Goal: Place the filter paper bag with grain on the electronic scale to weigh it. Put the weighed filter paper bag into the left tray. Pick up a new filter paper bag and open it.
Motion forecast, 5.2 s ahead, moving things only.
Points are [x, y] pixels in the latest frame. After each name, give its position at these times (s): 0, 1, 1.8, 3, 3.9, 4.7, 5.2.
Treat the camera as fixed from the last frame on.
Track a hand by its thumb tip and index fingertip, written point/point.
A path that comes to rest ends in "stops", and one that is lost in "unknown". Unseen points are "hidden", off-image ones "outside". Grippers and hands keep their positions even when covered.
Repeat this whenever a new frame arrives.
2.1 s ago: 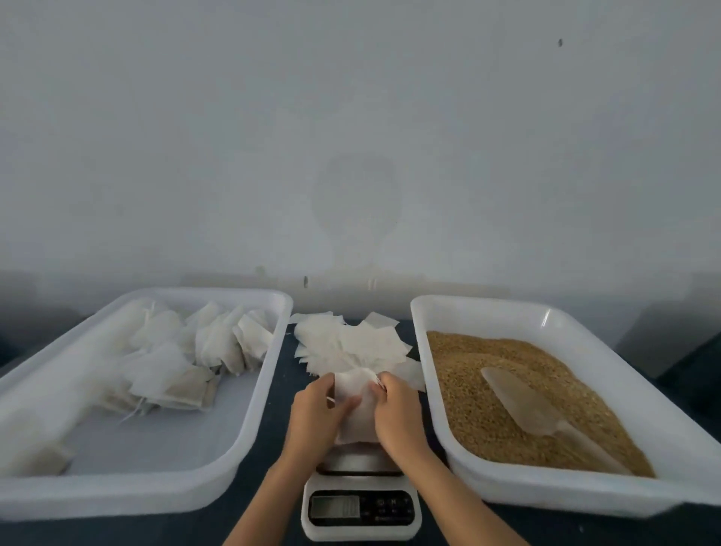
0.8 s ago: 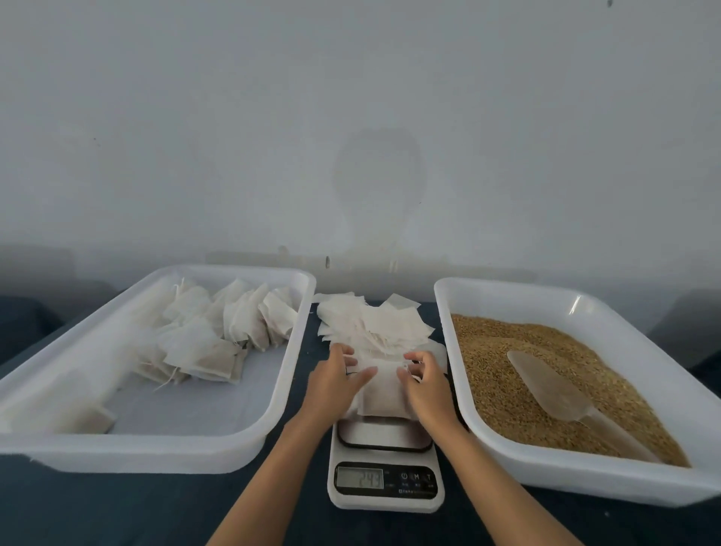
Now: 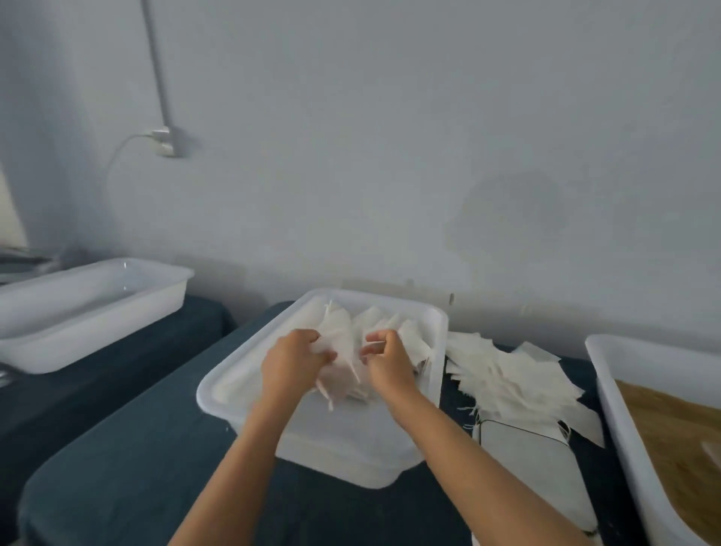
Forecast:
clear plastic scoop: [713, 454] [713, 454] [713, 454] [713, 454] [713, 454] outside outside
white filter paper bag: [340, 369] [259, 398] stops
white filter paper bag: hidden hidden [512, 375] outside outside outside outside
left hand: [332, 353]/[315, 362] [357, 340]/[352, 328] [396, 356]/[397, 356] outside outside outside outside
right hand: [374, 357]/[364, 341] [491, 334]/[477, 331] [524, 375]/[521, 380] outside outside outside outside

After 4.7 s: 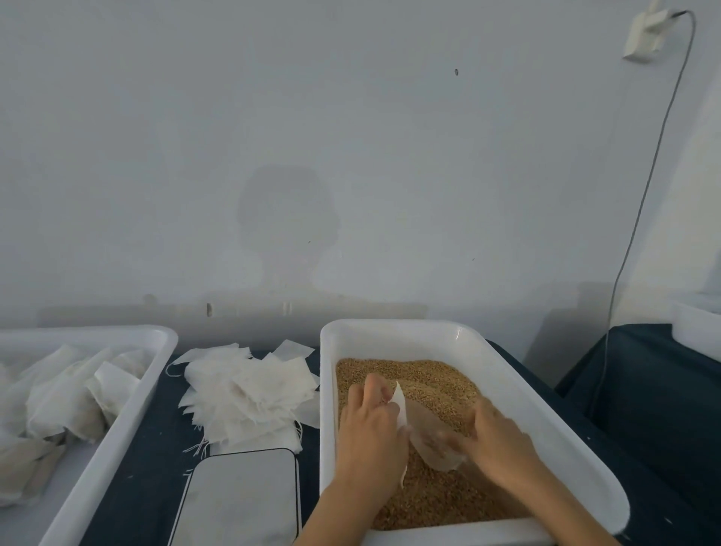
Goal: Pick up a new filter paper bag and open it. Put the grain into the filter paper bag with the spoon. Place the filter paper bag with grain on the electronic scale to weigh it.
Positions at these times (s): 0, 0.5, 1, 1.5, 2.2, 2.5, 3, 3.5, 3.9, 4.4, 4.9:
clear plastic scoop: [442, 447] [463, 426] [432, 429] [487, 417] [463, 395] [464, 383] [439, 429] [428, 444] stops
white filter paper bag: [399, 414] [403, 417] [407, 420] [411, 423] [410, 432] [406, 428] [389, 430] [357, 396] [250, 437] [243, 470] [243, 471]
left hand: [407, 414]/[398, 423] [419, 426]/[404, 417] [366, 400]/[372, 385] [412, 427]/[414, 424] [418, 430]/[418, 430] [409, 419]/[405, 423] [394, 398]/[391, 405] [351, 380]/[328, 353] [253, 419]/[231, 441] [237, 448]/[216, 445] [170, 454]/[171, 450]
right hand: [431, 430]/[461, 412] [489, 431]/[500, 427] [449, 438]/[457, 432] [532, 435]/[541, 418] [498, 386]/[497, 361] [506, 378]/[510, 354] [452, 446]/[460, 421] [365, 374]/[365, 384] [270, 405]/[276, 423] [275, 437]/[274, 421] [280, 446]/[277, 419]

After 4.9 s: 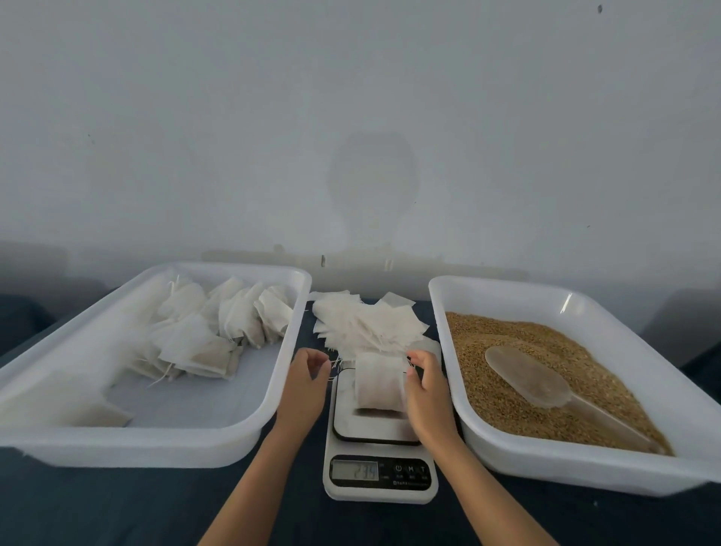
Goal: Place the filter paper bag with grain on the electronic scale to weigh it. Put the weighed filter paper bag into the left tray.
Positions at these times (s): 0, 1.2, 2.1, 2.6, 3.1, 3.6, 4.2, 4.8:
white filter paper bag: [380, 382] [335, 315] [123, 395] [102, 408] stops
white filter paper bag: hidden hidden hidden hidden hidden hidden [378, 319] [391, 299]
left hand: [325, 360]/[325, 357] [331, 309]/[322, 331] [85, 400]/[84, 387] [153, 349]/[134, 332] [307, 317]/[306, 309] [303, 327]/[311, 314] [305, 324]/[311, 315] [307, 323]/[314, 312]
right hand: [410, 367]/[405, 347] [339, 302]/[337, 290] [147, 417]/[120, 429] [173, 369]/[154, 380] [387, 306]/[379, 307] [373, 330]/[380, 326] [385, 326]/[384, 332] [405, 291]/[402, 303]

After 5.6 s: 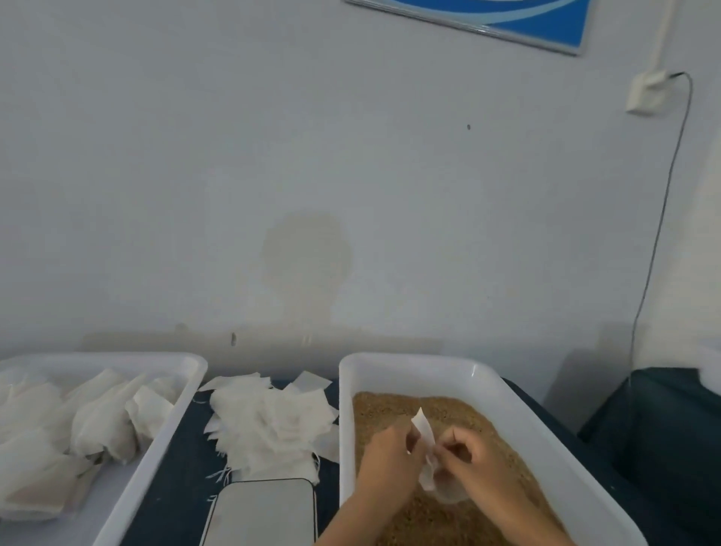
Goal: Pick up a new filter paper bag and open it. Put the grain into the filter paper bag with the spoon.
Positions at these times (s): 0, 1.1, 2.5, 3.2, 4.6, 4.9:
clear plastic scoop: [453, 490] [453, 490] [435, 488] [489, 467] [473, 433] [472, 430]
white filter paper bag: [426, 448] [444, 452] [390, 424] [392, 394] [413, 446] [412, 450]
left hand: [421, 434]/[419, 448] [456, 511]/[436, 492] [378, 432]/[398, 426] [382, 426]/[401, 410] [420, 448]/[416, 446] [421, 448]/[418, 445]
right hand: [428, 451]/[435, 463] [445, 444]/[446, 444] [452, 484]/[460, 485] [521, 486]/[529, 480] [503, 433]/[500, 420] [505, 430]/[503, 419]

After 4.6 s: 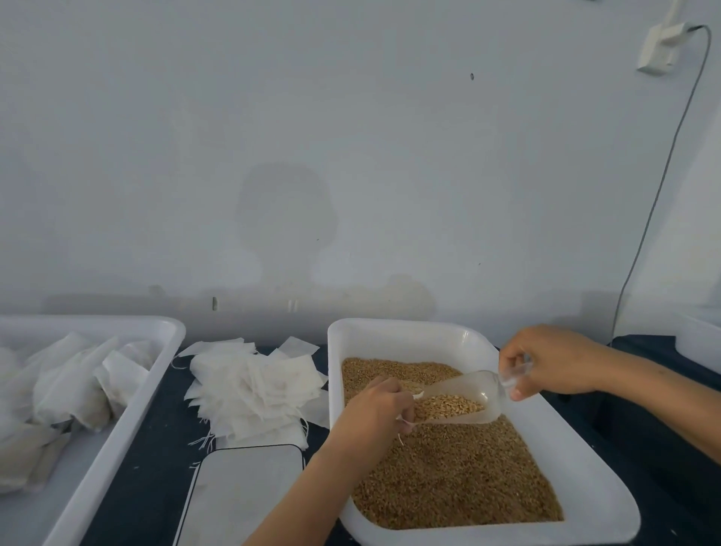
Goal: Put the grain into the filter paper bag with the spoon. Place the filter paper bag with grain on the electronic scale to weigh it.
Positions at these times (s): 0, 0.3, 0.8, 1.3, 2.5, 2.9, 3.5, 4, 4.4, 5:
clear plastic scoop: [471, 399] [469, 396] [469, 393] [471, 405] [442, 444] stops
white filter paper bag: [407, 411] [406, 415] [406, 419] [388, 407] [240, 422] [250, 458] [251, 463] [251, 463] [251, 463] [204, 452]
left hand: [414, 413]/[411, 411] [415, 413]/[413, 411] [410, 409]/[409, 408] [378, 376]/[380, 380] [244, 407]/[237, 399] [245, 439]/[234, 442] [173, 430]/[182, 420] [174, 437]/[178, 428] [202, 442]/[202, 428] [213, 429]/[200, 435]
right hand: [503, 398]/[500, 385] [504, 395]/[502, 384] [503, 392]/[501, 383] [499, 427]/[509, 434] [250, 408]/[266, 442] [254, 438]/[273, 449] [296, 435]/[300, 411] [298, 440]/[297, 420] [283, 443]/[263, 431] [241, 443]/[207, 435]

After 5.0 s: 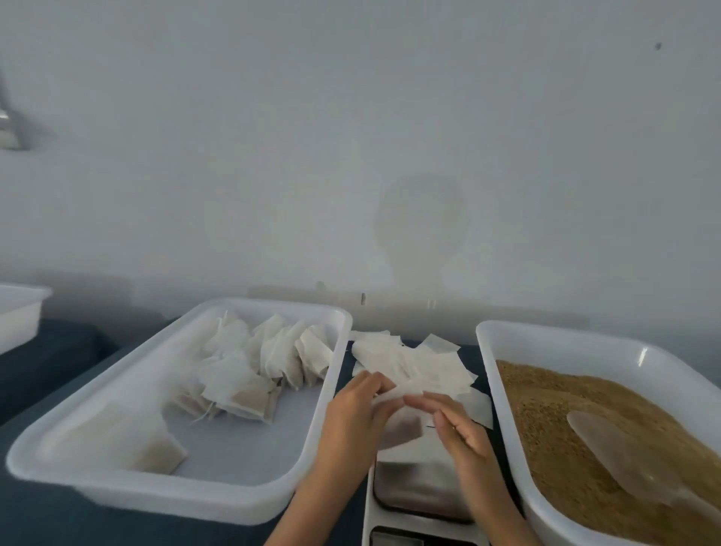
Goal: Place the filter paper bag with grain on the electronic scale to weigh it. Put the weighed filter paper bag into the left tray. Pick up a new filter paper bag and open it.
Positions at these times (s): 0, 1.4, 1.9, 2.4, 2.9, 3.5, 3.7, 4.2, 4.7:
white filter paper bag: [400, 417] [144, 439] [139, 442] [139, 442] [139, 442] hidden hidden hidden hidden
white filter paper bag: hidden hidden hidden [419, 368] [436, 350] [575, 370] [593, 401] [591, 423] [592, 426]
left hand: [402, 400]/[395, 402] [121, 443]/[127, 428] [248, 376]/[251, 356] [342, 355]/[325, 353] [337, 349]/[332, 344] [529, 380]/[531, 380] [559, 398]/[575, 406] [591, 400]/[606, 423] [599, 433]/[601, 438]
right hand: [430, 415]/[401, 403] [201, 470]/[167, 473] [399, 339]/[380, 337] [416, 377]/[435, 374] [452, 349]/[455, 357] [599, 356]/[615, 372] [607, 388]/[627, 408] [602, 398]/[601, 424] [588, 408]/[594, 426]

